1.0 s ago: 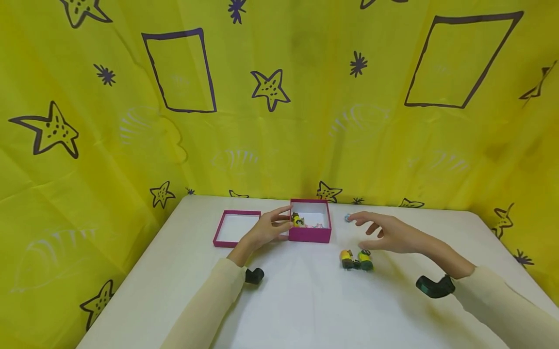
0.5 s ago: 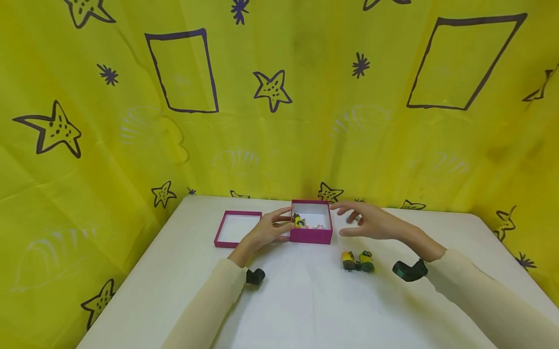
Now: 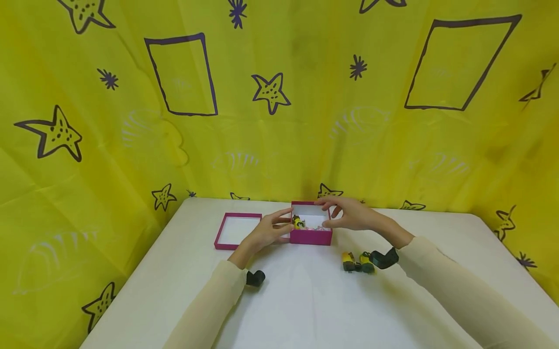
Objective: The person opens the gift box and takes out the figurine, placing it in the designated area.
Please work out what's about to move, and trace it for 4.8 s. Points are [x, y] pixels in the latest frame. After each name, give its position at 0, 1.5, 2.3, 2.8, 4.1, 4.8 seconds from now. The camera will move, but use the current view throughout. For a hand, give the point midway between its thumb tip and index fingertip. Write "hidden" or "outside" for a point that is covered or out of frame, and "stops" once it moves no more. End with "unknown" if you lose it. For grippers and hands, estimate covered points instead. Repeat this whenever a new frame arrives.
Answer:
yellow minion figurine: [299, 223] [299, 223] [298, 221] [298, 221] [302, 214] [308, 209]
right hand: [324, 216] [303, 220] [300, 223] [300, 224] [305, 216] [310, 211]

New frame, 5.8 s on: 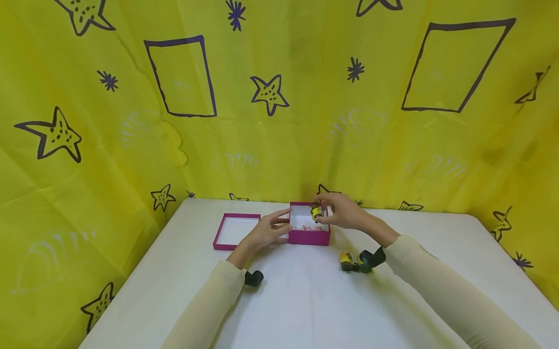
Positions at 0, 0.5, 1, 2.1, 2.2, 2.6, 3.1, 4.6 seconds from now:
yellow minion figurine: [316, 211] [330, 216] [356, 225] [381, 252] [381, 253] [379, 260] stops
right hand: [318, 213] [333, 218] [359, 228] [384, 253] [384, 254] [383, 261] stops

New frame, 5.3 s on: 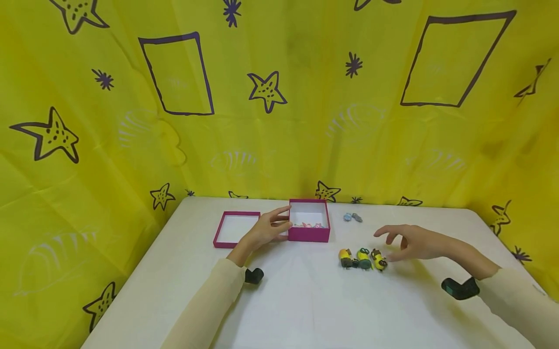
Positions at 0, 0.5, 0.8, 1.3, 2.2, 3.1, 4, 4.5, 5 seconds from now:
right hand: [386, 249] [373, 226] [362, 215] [341, 205] [317, 211] [318, 226] [321, 228] [320, 226] [316, 220]

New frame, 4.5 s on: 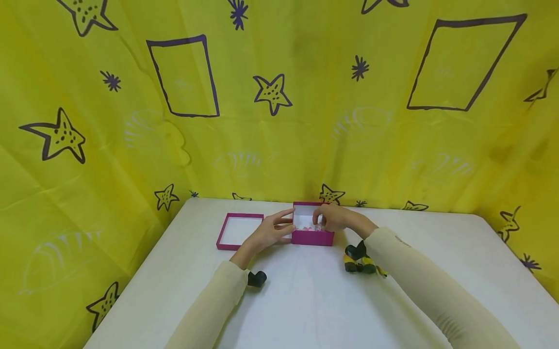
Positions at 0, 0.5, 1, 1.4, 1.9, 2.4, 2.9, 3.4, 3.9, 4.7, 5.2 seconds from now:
round white and pink figurine: [320, 226] [319, 220] [318, 212] [320, 205] [325, 205] [334, 208] [344, 212] [347, 223] [343, 233] stops
right hand: [324, 230] [320, 223] [319, 214] [323, 208] [327, 208] [336, 210] [347, 213] [350, 225] [345, 234] stops

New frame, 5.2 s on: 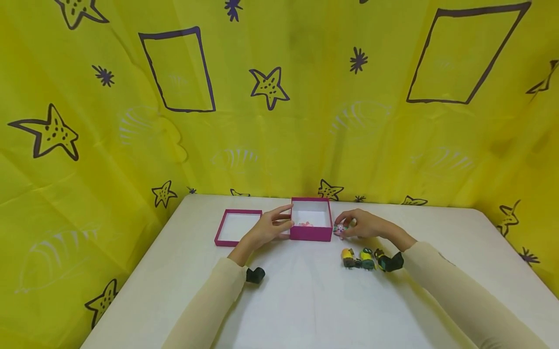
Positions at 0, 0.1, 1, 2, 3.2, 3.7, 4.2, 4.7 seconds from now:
right hand: [341, 231] [342, 231] [346, 227] [330, 208] [309, 225] [311, 227] stops

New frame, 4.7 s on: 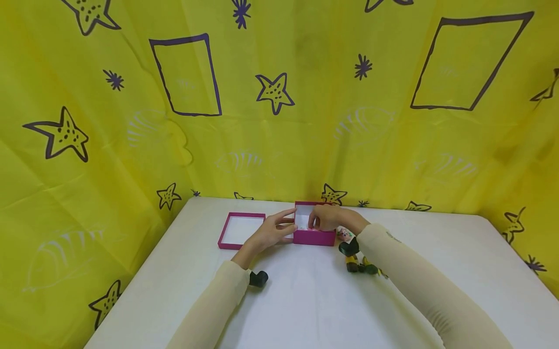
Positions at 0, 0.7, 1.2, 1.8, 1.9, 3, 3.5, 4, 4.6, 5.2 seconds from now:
small pink figurine: [314, 227] [314, 223] [314, 216] [317, 210] [318, 209] [354, 212] [360, 222] [360, 232] [359, 236] [360, 237]
right hand: [318, 231] [315, 227] [315, 220] [317, 215] [319, 215] [354, 215] [362, 223] [359, 231] [359, 235] [359, 236]

